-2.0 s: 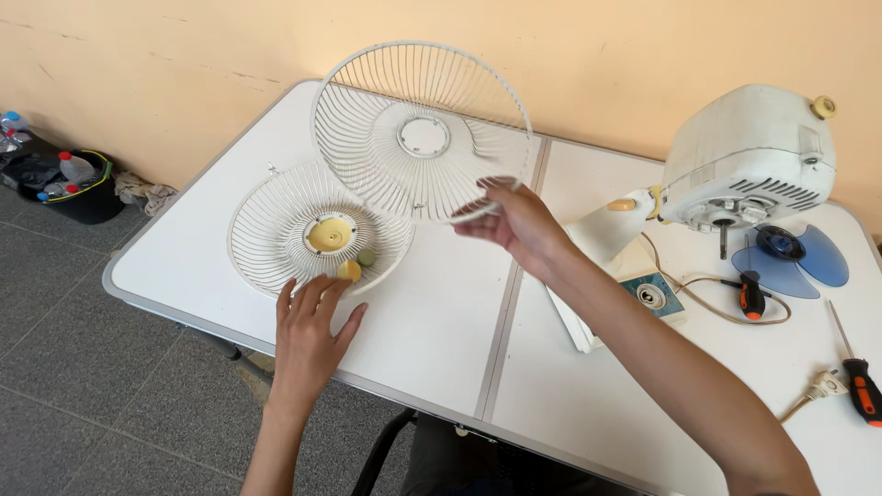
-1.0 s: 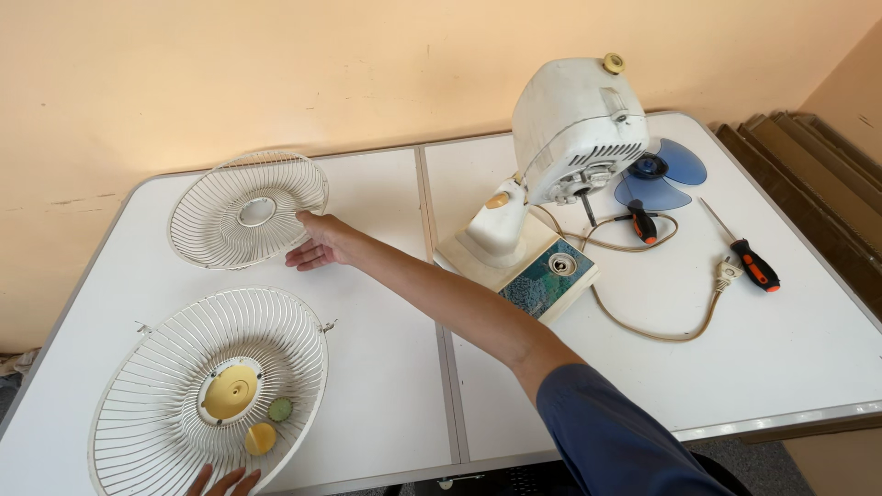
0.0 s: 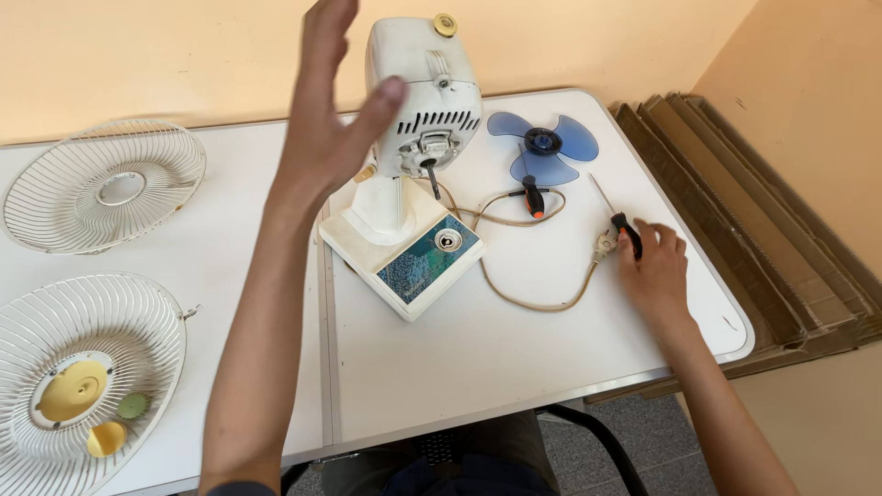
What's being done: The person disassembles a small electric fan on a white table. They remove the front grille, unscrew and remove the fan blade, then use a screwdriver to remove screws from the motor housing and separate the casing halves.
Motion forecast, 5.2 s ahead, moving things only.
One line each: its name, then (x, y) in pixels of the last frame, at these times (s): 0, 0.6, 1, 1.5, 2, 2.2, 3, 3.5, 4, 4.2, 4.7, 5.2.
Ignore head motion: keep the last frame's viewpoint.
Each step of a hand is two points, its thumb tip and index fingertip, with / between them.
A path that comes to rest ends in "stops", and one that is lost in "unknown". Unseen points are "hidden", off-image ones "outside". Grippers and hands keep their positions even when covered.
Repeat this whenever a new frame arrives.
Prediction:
white fan body with motor housing: (422, 113) (415, 100) (404, 91) (406, 96) (408, 107) (411, 112) (391, 104) (412, 120) (414, 122) (415, 125) stops
black and orange flathead screwdriver: (620, 225) (639, 209) (633, 260) (643, 234) (619, 244) stops
long black and orange screwdriver: (532, 192) (532, 192) (532, 192) (532, 192) (532, 192) (525, 193) (629, 147) (592, 213) (542, 273) stops
yellow oscillation knob: (444, 25) (444, 25) (444, 25) (444, 25) (444, 25) (444, 25) (444, 25) (444, 25) (444, 25) (444, 25) (436, 32) (429, 38)
left hand: (400, 84)/outside (447, 130)/(397, 29) (432, 96)/(369, 22) (434, 107)/(370, 24) (447, 146)/(379, 25) (441, 163)/(393, 32) (434, 114)/(342, 54) (457, 162)/(385, 47) (467, 156)/(378, 40) (467, 161)/(378, 48) (468, 156)/(380, 50) (467, 151)/(379, 54)
right hand: (621, 242)/(638, 222) (658, 225)/(646, 217) (681, 273)/(638, 254) (647, 239)/(654, 238) (526, 207)/(551, 209) (517, 199)/(536, 200) (646, 161)/(640, 149) (601, 224)/(606, 209) (558, 217)/(555, 215) (481, 49)/(495, 66) (417, 44)/(464, 82) (427, 43)/(467, 84)

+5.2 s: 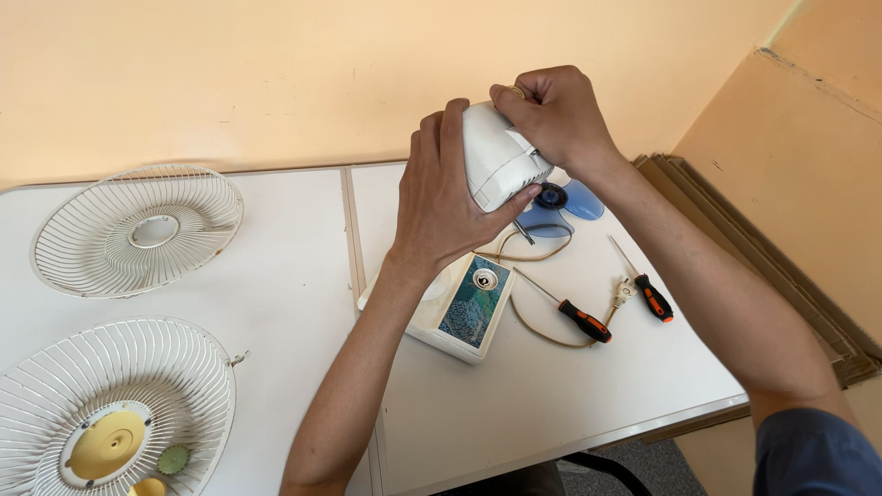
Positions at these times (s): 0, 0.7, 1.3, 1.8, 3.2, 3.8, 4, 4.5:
white fan body with motor housing: (493, 174) (502, 175) (500, 176) (501, 173) (519, 148) (518, 155) (513, 167) (524, 156)
yellow oscillation knob: (520, 92) (524, 92) (530, 95) (536, 91) (229, 319) (184, 417) stops
left hand: (540, 195)/(467, 102) (544, 198)/(471, 100) (543, 203)/(476, 105) (544, 201)/(480, 102) (553, 181)/(493, 90) (554, 184)/(487, 84) (551, 192)/(481, 98) (552, 182)/(498, 90)
right hand: (497, 94)/(532, 133) (502, 88)/(534, 128) (512, 91)/(535, 130) (514, 81)/(541, 130) (228, 330)/(227, 320) (346, 374)/(315, 347) (573, 294)/(571, 266) (591, 319)/(602, 297)

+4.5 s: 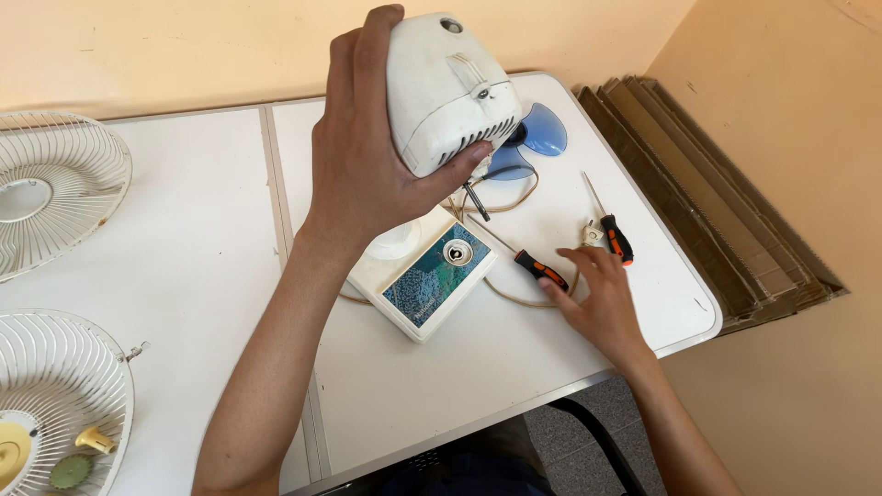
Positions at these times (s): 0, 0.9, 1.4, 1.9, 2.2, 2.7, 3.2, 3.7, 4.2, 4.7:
white fan body with motor housing: (444, 118) (428, 117) (429, 116) (429, 116) (428, 117) (421, 110) (404, 101) (412, 101) stops
long black and orange screwdriver: (532, 265) (608, 263) (610, 218) (612, 221) (623, 223) (624, 212) (644, 126) (632, 129) (636, 128) (630, 135)
small metal screw: (484, 94) (484, 94) (484, 94) (484, 94) (484, 94) (484, 94) (439, 44) (439, 30) stops
left hand: (487, 147)/(392, 27) (475, 140)/(366, 15) (475, 143)/(367, 18) (478, 144)/(364, 20) (479, 142)/(365, 19) (475, 129)/(357, 13) (452, 118)/(323, 6) (453, 105)/(330, 6) (460, 113)/(336, 7) (457, 112)/(335, 7)
right hand: (550, 284)/(562, 258) (621, 295)/(620, 264) (625, 251)/(626, 219) (618, 250)/(634, 214) (656, 249)/(663, 210) (673, 234)/(678, 214) (735, 101)/(743, 113) (676, 150)/(739, 110) (691, 148)/(745, 110) (706, 153)/(762, 124)

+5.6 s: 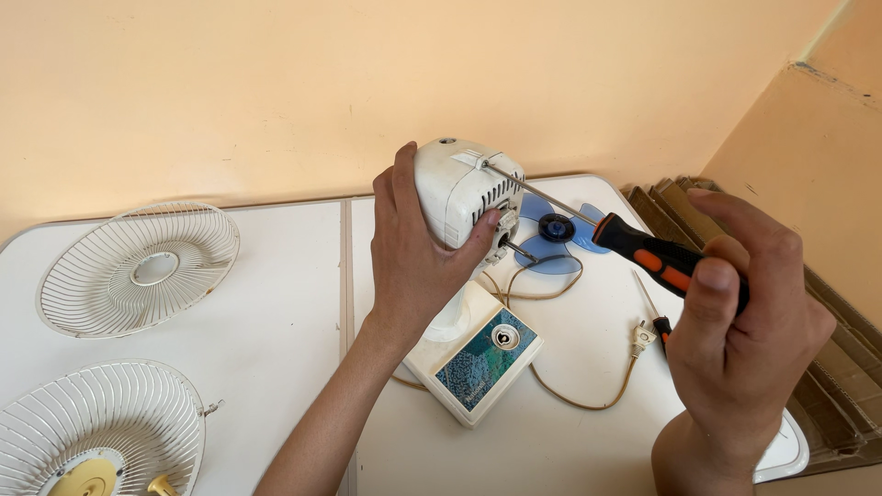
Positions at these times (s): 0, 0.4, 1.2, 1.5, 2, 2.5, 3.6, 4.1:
long black and orange screwdriver: (633, 244) (633, 241) (636, 240) (633, 242) (624, 245) (624, 244) (622, 249) (617, 255)
right hand: (715, 249)/(728, 203) (685, 244)/(728, 210) (699, 266)/(735, 227) (700, 265)/(728, 223) (654, 269)/(729, 220) (675, 268)/(722, 220) (685, 256)/(709, 215) (640, 281)/(726, 222)

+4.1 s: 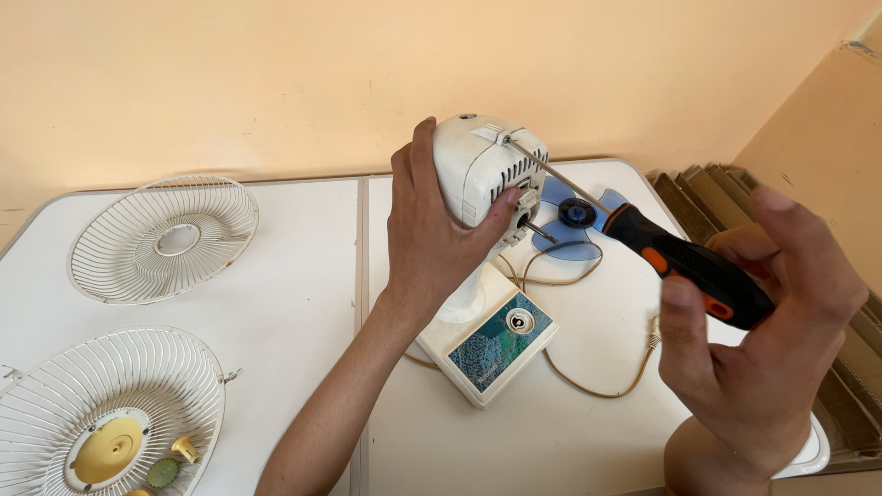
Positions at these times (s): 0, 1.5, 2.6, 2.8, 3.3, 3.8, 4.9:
long black and orange screwdriver: (648, 240) (648, 233) (655, 233) (654, 234) (654, 235) (679, 205) (561, 151)
right hand: (672, 269)/(772, 209) (728, 240)/(738, 194) (705, 241)/(761, 202) (692, 250)/(761, 190) (724, 241)/(751, 186) (711, 216)/(747, 209) (505, 144)/(528, 145)

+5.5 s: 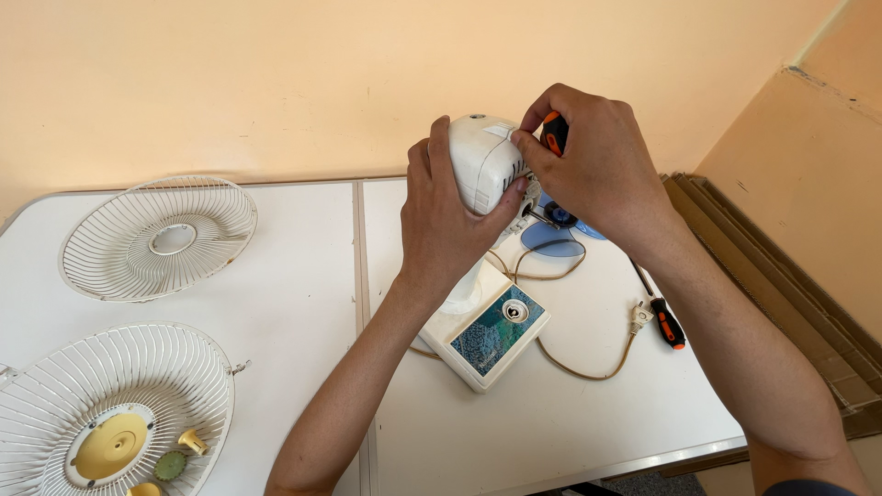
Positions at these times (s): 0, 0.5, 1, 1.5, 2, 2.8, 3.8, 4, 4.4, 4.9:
white fan body with motor housing: (482, 182) (483, 181) (486, 181) (490, 179) (513, 170) (501, 206) stops
long black and orange screwdriver: (554, 135) (550, 143) (549, 143) (557, 148) (286, 343) hidden (558, 361) (546, 359) hidden hidden
small metal screw: (514, 134) (518, 132) (518, 133) (527, 136) (389, 242) (211, 378) (211, 378) (211, 378) (211, 378) hidden
left hand: (521, 187)/(442, 118) (523, 189)/(442, 117) (527, 191)/(446, 118) (528, 189)/(447, 116) (532, 189)/(430, 115) (467, 262)/(451, 248) (380, 490)/outside outside outside outside
right hand: (519, 141)/(536, 139) (521, 139)/(541, 143) (517, 142)/(543, 140) (533, 151)/(550, 138) (280, 352)/(287, 333) (288, 465)/(278, 427) (541, 363)/(549, 337) (513, 343)/(520, 321) (229, 380)/(215, 369) (214, 376)/(215, 373)

